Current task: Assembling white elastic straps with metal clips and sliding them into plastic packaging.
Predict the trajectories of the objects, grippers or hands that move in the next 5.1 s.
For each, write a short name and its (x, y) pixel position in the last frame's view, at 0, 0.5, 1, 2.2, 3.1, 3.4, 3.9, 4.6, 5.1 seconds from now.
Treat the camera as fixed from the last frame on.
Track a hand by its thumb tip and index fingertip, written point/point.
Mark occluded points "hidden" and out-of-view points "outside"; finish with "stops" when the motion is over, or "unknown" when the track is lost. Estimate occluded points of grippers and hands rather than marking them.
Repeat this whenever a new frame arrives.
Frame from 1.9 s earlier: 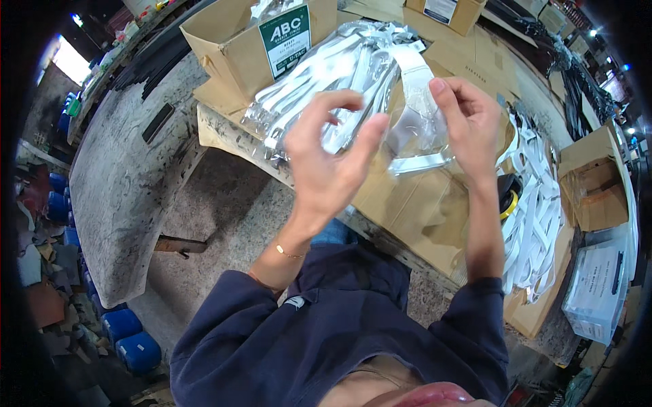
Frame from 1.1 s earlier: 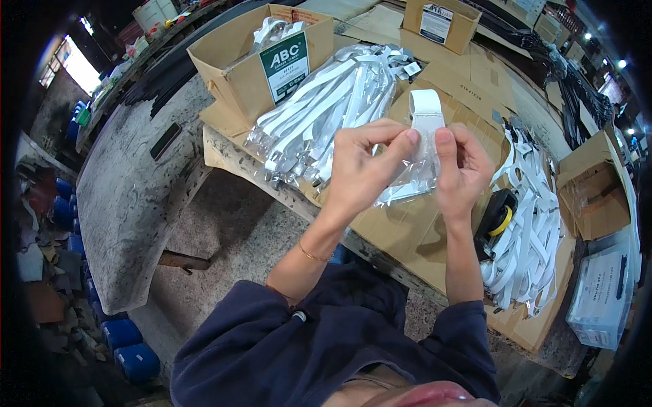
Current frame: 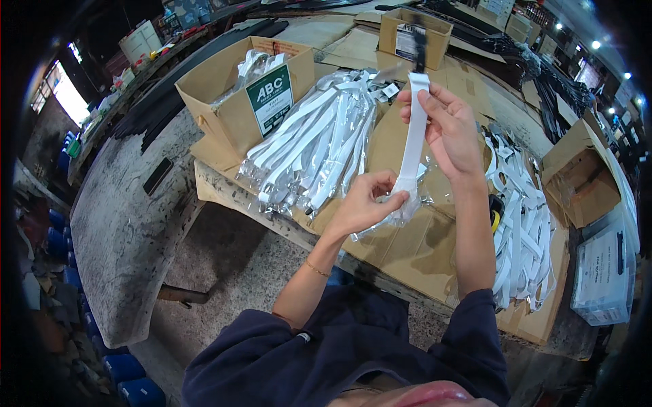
white suspenders in clear plastic sleeves: (410, 168) (449, 156) (456, 140) (448, 136) (448, 155) (448, 171) (444, 173) (438, 177) (435, 179)
left hand: (408, 195)/(406, 194) (398, 245)/(405, 233) (356, 276)/(372, 271) (425, 154)/(424, 142) (439, 136)/(439, 117) (436, 173)/(443, 153) (413, 236)/(428, 213) (415, 230)/(414, 228) (422, 220)/(424, 209)
right hand: (424, 93)/(410, 88) outside outside (405, 229)/(427, 208) (404, 293)/(423, 269) (411, 294)/(415, 279) (419, 277)/(419, 270) (437, 246)/(443, 224) (431, 225)/(436, 218)

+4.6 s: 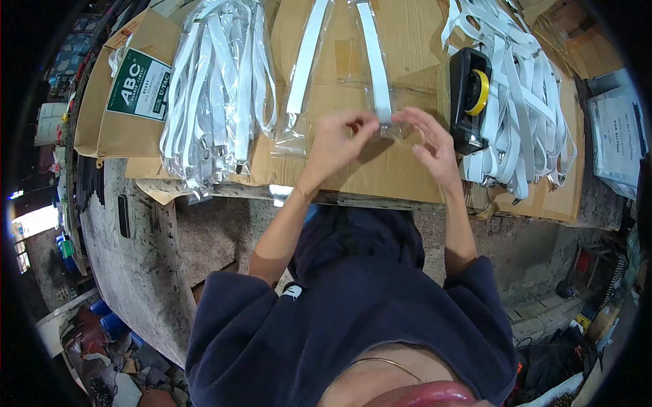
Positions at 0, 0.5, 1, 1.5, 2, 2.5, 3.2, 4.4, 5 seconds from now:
white suspenders in clear plastic sleeves: (373, 51) (376, 51) (382, 52) (374, 42) (374, 48) (380, 49) hidden (374, 37) (368, 22)
left hand: (374, 128)/(372, 126) (380, 108)/(379, 92) (389, 107)/(390, 94) stops
right hand: (411, 140)/(408, 109) (397, 108)/(400, 96) (410, 119)/(412, 108) (478, 134)/(477, 134) (478, 146)/(484, 138) (472, 165)/(482, 141) (396, 49)/(396, 54) (388, 68)/(397, 64) (383, 61)/(397, 50)

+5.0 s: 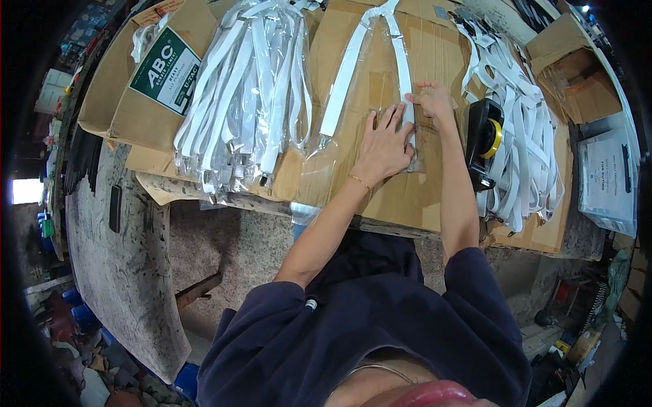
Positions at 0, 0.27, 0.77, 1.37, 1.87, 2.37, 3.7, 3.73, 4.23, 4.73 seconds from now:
white suspenders in clear plastic sleeves: (399, 59) (396, 57) (355, 62) (361, 77) (362, 91) (360, 89) (363, 86) stops
left hand: (408, 145)/(411, 125) (408, 144)/(408, 121) (304, 228)/(311, 205) (332, 242)/(339, 234) (350, 182)/(357, 162) (356, 151)/(361, 141) (359, 138)/(365, 125) stops
right hand: (404, 97)/(417, 88) (403, 95)/(416, 85) (338, 142)/(319, 127) (385, 126)/(365, 109) (378, 176)/(368, 151) (357, 136)/(358, 128) (374, 141)/(378, 126) (377, 146)/(380, 132) (491, 177)/(489, 176) (489, 182)/(489, 175)

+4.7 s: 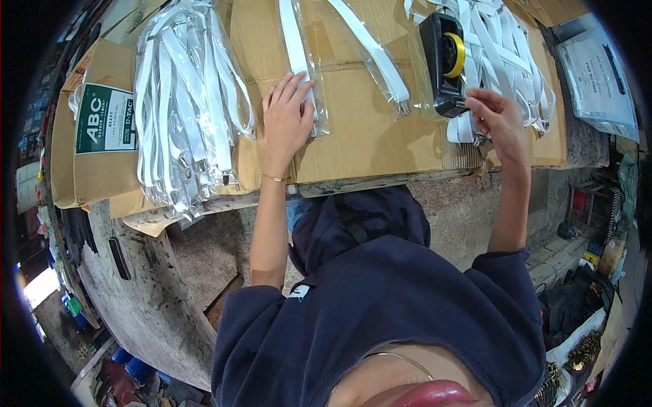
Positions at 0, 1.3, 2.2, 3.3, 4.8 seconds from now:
white suspenders in clear plastic sleeves: (293, 41) (290, 40) (289, 32) (293, 33) (289, 18)
right hand: (468, 102)/(467, 95) (464, 129)/(462, 103) (311, 52)/(308, 56) (305, 64)/(308, 61) (302, 17)/(316, 7)

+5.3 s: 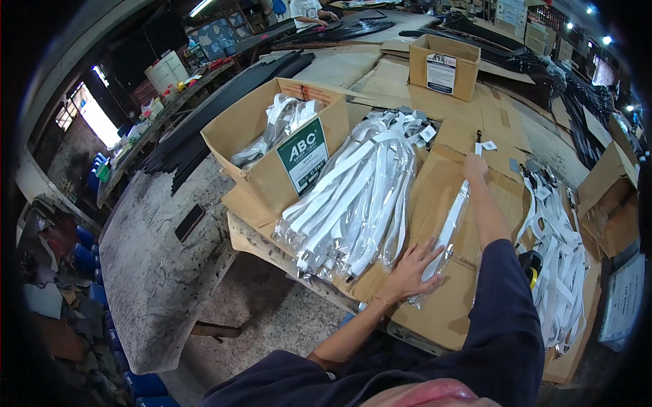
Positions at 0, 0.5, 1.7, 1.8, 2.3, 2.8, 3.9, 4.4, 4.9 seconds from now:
white suspenders in clear plastic sleeves: (456, 209) (487, 172) (535, 187) (534, 186) (506, 164) (468, 168) (376, 184) hidden hidden
white suspenders with metal clips: hidden hidden hidden hidden hidden hidden hidden (577, 281) (581, 255)
left hand: (439, 275)/(441, 246) (429, 260)/(426, 236) (563, 111)/(548, 112) (566, 114)/(553, 111) (503, 183)/(508, 146) (417, 315)/(422, 300) (416, 330)/(416, 327) (445, 292)/(443, 289) (442, 287)/(440, 285)
right hand: (465, 163)/(472, 161) (517, 92)/(521, 66) (570, 66)/(559, 13) (565, 63)/(556, 11) (534, 24)/outside (488, 31)/(498, 11) (454, 292)/(456, 280) (572, 227)/(578, 230) (597, 219)/(599, 212)

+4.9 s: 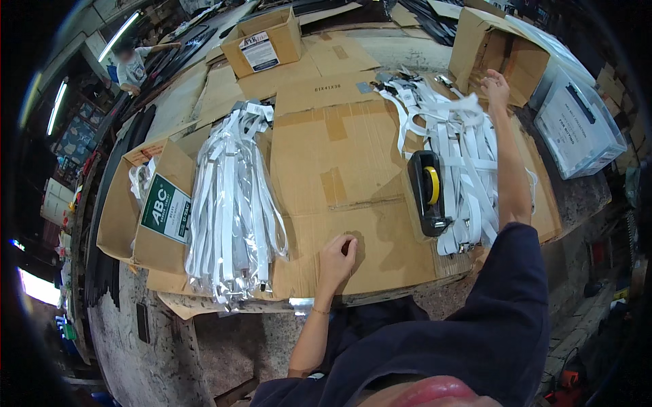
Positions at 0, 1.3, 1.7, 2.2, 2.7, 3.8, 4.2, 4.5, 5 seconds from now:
white suspenders with metal clips: (484, 122) (525, 116) (526, 114) (426, 97) (317, 95) (330, 109) (325, 164) (324, 172) (327, 173)
left hand: (352, 241)/(350, 240) (416, 185)/(410, 163) (480, 168)/(454, 110) (405, 193)/(420, 191) (384, 244)/(377, 211) (391, 257)/(388, 253) (351, 250)/(344, 241) (347, 252)/(352, 248) (327, 254)/(331, 253)
right hand: (480, 82)/(479, 74) (550, 51)/(537, 44) unknown

